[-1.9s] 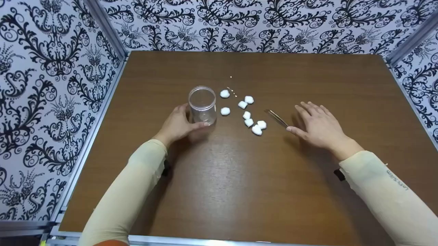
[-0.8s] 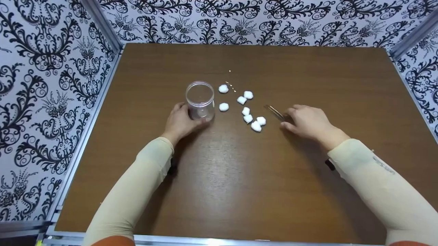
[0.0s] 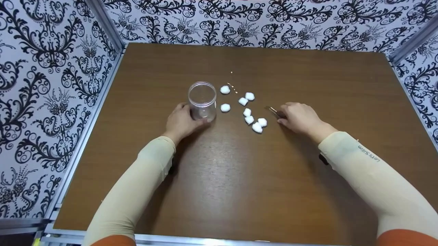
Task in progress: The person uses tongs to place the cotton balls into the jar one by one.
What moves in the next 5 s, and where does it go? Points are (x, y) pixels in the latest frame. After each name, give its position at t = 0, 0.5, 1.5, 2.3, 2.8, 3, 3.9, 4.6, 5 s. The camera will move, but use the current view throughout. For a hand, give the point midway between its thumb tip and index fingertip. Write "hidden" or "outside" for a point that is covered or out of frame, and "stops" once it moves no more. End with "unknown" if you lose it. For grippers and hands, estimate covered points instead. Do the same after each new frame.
metal tweezers: (276, 113) (276, 114) (279, 117) (274, 119) (277, 111) (273, 104) (214, 86) (218, 88) (258, 100)
white cotton ball: (262, 122) (262, 122) (262, 122) (261, 123) (266, 115) (261, 108) (206, 92) (196, 113) (196, 113)
right hand: (283, 121) (282, 120) (284, 121) (281, 123) (286, 112) (281, 105) (223, 86) (228, 88) (264, 102)

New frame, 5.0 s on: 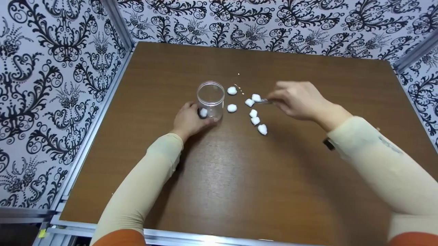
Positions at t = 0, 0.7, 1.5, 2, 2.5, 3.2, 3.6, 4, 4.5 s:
metal tweezers: (266, 100) (278, 122) (275, 124) (280, 115) (265, 86) (225, 85) (227, 88) (228, 88) (267, 101)
white cotton ball: (263, 129) (263, 129) (262, 129) (267, 120) (252, 91) (214, 91) (215, 95) (219, 108) (219, 108)
right hand: (272, 103) (284, 126) (283, 126) (288, 116) (274, 88) (235, 85) (235, 89) (236, 89) (270, 103)

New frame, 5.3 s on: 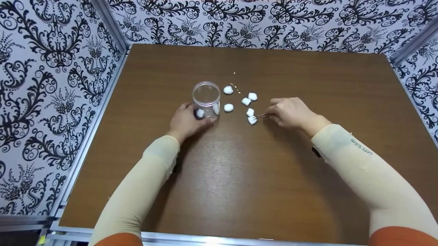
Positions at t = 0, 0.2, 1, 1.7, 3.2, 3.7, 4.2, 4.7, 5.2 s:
metal tweezers: (264, 115) (263, 116) (273, 116) (272, 104) (218, 87) (219, 87) (265, 98) (271, 109) (270, 112)
white cotton ball: (252, 120) (252, 120) (262, 121) (261, 109) (207, 93) (213, 115) stops
white cotton ball: (250, 112) (250, 112) (255, 116) stops
right hand: (270, 118) (270, 118) (281, 117) (282, 106) (226, 87) (229, 87) (271, 98) (280, 111) (279, 115)

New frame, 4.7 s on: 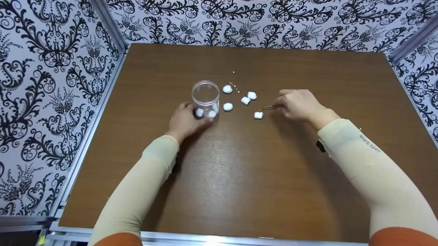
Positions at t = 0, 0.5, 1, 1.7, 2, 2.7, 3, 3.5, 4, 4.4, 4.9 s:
metal tweezers: (270, 108) (270, 111) (270, 110) (262, 86) (243, 75) (218, 86) (218, 88) (227, 84) (259, 93) (259, 95) (258, 98)
white cotton ball: (258, 115) (258, 115) (259, 114) (250, 91) (230, 81) (207, 92) (207, 96) (208, 107) stops
right hand: (279, 110) (278, 114) (280, 112) (271, 87) (252, 76) (228, 85) (228, 88) (238, 84) (267, 95) (268, 98) (265, 101)

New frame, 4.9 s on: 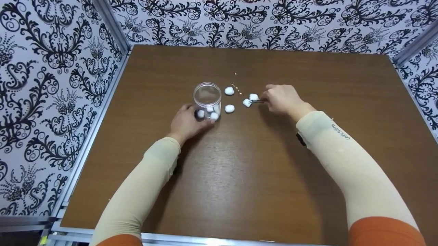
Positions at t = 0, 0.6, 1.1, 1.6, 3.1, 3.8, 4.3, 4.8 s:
metal tweezers: (259, 100) (260, 99) (262, 93) (247, 80) (231, 82) (241, 102) stops
white cotton ball: (247, 103) (248, 102) (250, 96) (234, 83) (214, 108) stops
right hand: (267, 103) (268, 101) (272, 94) (258, 79) (239, 83) (252, 104) stops

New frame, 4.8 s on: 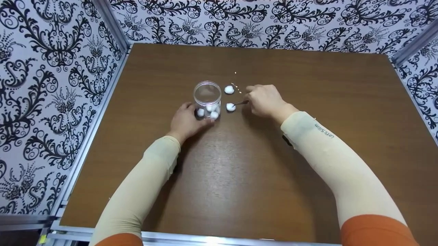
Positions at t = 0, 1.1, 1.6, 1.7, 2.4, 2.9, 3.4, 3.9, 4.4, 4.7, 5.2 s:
metal tweezers: (242, 103) (242, 78) (223, 82) (222, 84) (222, 87) (244, 82) (264, 90) (263, 92) (263, 94) (264, 93) (265, 91)
white cotton ball: (231, 107) (230, 82) (210, 88) (209, 90) (206, 113) stops
right hand: (252, 103) (253, 78) (234, 83) (233, 84) (233, 87) (253, 82) (275, 93) (274, 94) (272, 96) (272, 95) (274, 93)

